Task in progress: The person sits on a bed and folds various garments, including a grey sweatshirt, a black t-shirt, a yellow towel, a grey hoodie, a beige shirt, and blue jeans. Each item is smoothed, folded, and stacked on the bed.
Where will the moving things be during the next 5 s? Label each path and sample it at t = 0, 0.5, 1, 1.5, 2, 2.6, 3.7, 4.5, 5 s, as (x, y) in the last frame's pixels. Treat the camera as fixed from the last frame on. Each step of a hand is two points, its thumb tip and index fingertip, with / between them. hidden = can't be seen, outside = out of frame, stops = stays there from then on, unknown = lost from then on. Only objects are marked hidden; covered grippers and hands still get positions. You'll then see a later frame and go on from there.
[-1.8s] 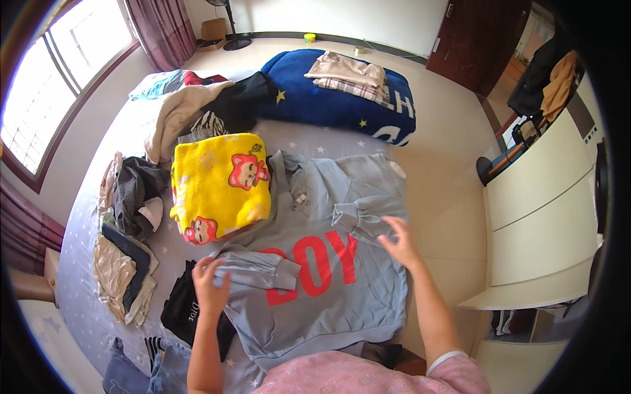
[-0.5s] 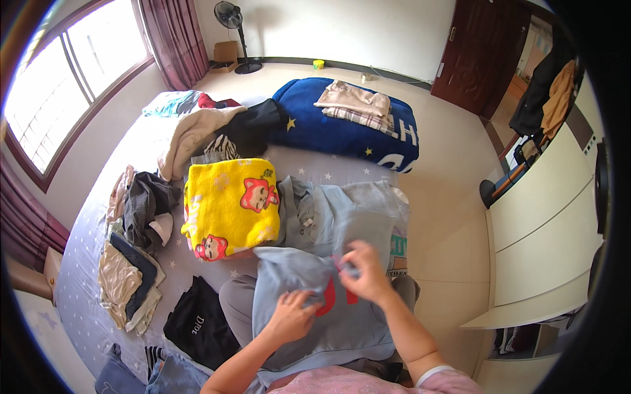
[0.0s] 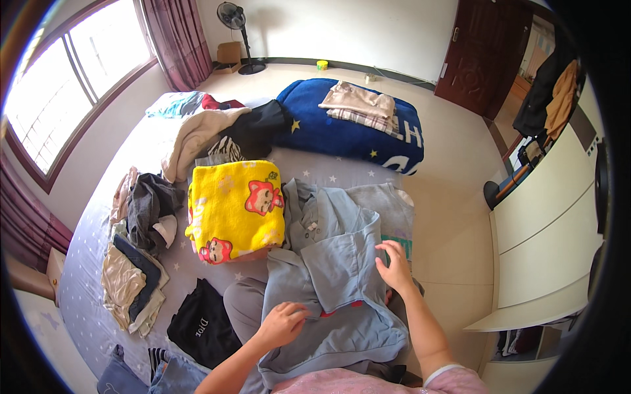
grey-blue sweatshirt with red BOY print: (330, 281) (332, 282) (331, 280) (326, 270) (323, 251) (348, 271) (351, 272) (353, 271) (349, 258)
left hand: (300, 322)/(309, 314) (260, 341)/(285, 331) (272, 335)/(294, 329) (247, 279)/(268, 276) (283, 290)/(257, 291) (294, 336)/(295, 341) (293, 290)/(287, 288) (306, 274)/(302, 269) (273, 269)/(288, 250)
right hand: (378, 260)/(379, 248) (394, 309)/(379, 305) (383, 311)/(379, 311) (382, 269)/(381, 264) (377, 255)/(389, 257) (421, 247)/(424, 246) (405, 243)/(409, 241) (384, 243)/(393, 218) (437, 235)/(424, 220)

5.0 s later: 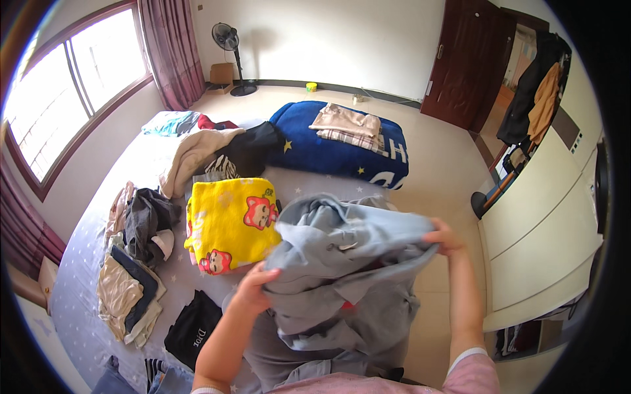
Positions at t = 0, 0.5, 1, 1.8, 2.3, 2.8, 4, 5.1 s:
grey-blue sweatshirt with red BOY print: (343, 264) (344, 255) (336, 262) (330, 264) (351, 266) (411, 175) (311, 207) (311, 305)
left hand: (274, 271)/(287, 255) (221, 214)/(246, 199) (352, 287)/(323, 222) (323, 301)/(297, 228) (319, 277)/(300, 224) (332, 270)/(327, 237) (133, 234)/(139, 231) (195, 354)/(197, 348)
right hand: (424, 238)/(411, 225) (464, 191)/(441, 187) (344, 289)/(332, 265) (325, 280)/(316, 262) (354, 235)/(353, 210) (485, 119)/(491, 91) (461, 152)/(466, 131) (439, 276)/(438, 250)

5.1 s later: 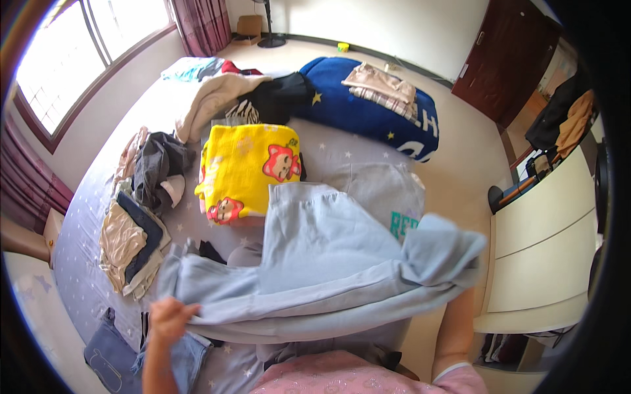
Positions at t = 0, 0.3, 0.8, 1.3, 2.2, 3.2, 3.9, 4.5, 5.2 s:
grey-blue sweatshirt with red BOY print: (325, 271) (324, 289) (324, 290) (327, 291) (327, 292) (321, 290) (325, 289) (324, 281) (328, 284)
left hand: (192, 315)/(195, 308) (235, 349)/(241, 340) (213, 337)/(211, 332) (206, 311)/(205, 308) (194, 307)/(199, 307) (140, 302)/(146, 293) (224, 333)/(218, 323) (255, 336)/(248, 322) (317, 345)/(325, 330)
right hand: (456, 261)/(459, 233) (433, 293)/(422, 283) (436, 327)/(428, 320) (427, 313)/(423, 318) (426, 314)/(421, 317) (293, 356)/(288, 350) (293, 352)/(291, 348) (290, 338)/(276, 313) (404, 318)/(395, 305)

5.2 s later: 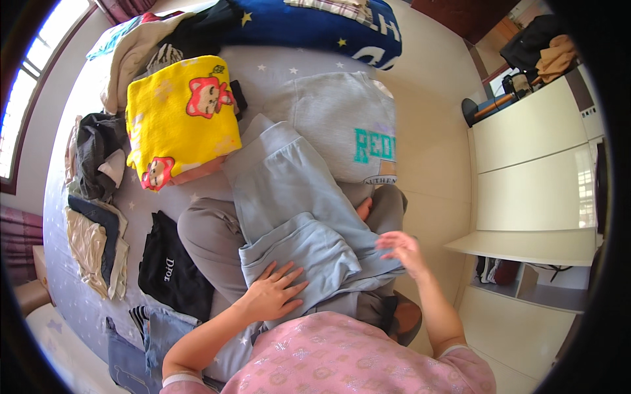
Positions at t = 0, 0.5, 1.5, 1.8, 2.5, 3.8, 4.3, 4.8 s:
grey-blue sweatshirt with red BOY print: (296, 227) (301, 224) (300, 220) (301, 218) (308, 220) (307, 242) (317, 248) (303, 225)
left hand: (300, 302)/(305, 283) (357, 297)/(366, 277) (364, 290)/(361, 284) (358, 277)/(366, 270) (374, 288)/(372, 275) (258, 297)/(272, 281) (267, 292)/(264, 280) (252, 255)/(231, 239)
right hand: (393, 252)/(380, 238) (420, 275)/(426, 259) (384, 211)/(374, 219) (418, 207)/(420, 199) (468, 247)/(463, 243) (376, 259)/(355, 248) (358, 269)/(353, 252) (348, 226)/(365, 212)

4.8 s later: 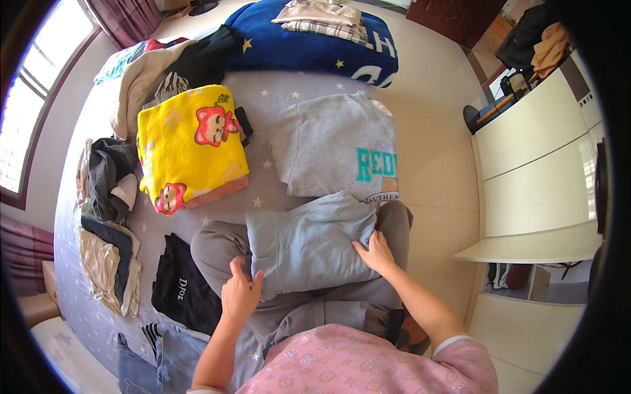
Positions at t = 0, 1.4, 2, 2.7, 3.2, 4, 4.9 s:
grey-blue sweatshirt with red BOY print: (311, 244) (234, 264) (233, 260) (227, 263) (239, 260) (145, 294) (178, 296)
left hand: (262, 275)/(241, 260) (197, 305)/(207, 292) (192, 280)/(197, 275) (208, 272)/(193, 260) (196, 304)/(190, 305) (168, 336)/(161, 326) (204, 327)/(193, 325)
right hand: (354, 243)/(371, 228) (272, 238)/(274, 238) (266, 221)/(272, 232) (254, 248)/(256, 216) (281, 241)/(286, 234) (165, 270)/(162, 249) (213, 269)/(203, 259)

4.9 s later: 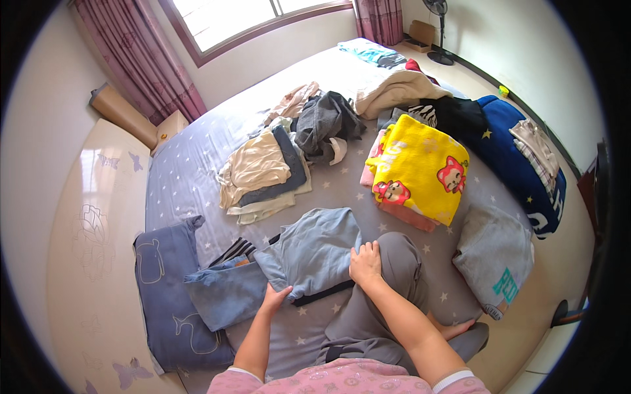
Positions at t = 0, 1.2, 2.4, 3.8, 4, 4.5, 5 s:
grey-blue sweatshirt with red BOY print: (311, 251) (323, 244) stops
beige garment: (252, 167) (252, 167) (366, 109) (439, 289) (452, 292) stops
left hand: (291, 287)/(280, 276) (290, 194)/(284, 185) (211, 1)/outside (400, 228)/(388, 219) (416, 243)/(423, 238) (440, 220)/(437, 223) (442, 245)/(441, 244)
right hand: (356, 261)/(355, 248) (371, 289)/(365, 278) (377, 273)/(394, 245) (432, 296)/(435, 288) (426, 300)/(427, 288) (449, 277)/(452, 250) (468, 240)/(458, 233)

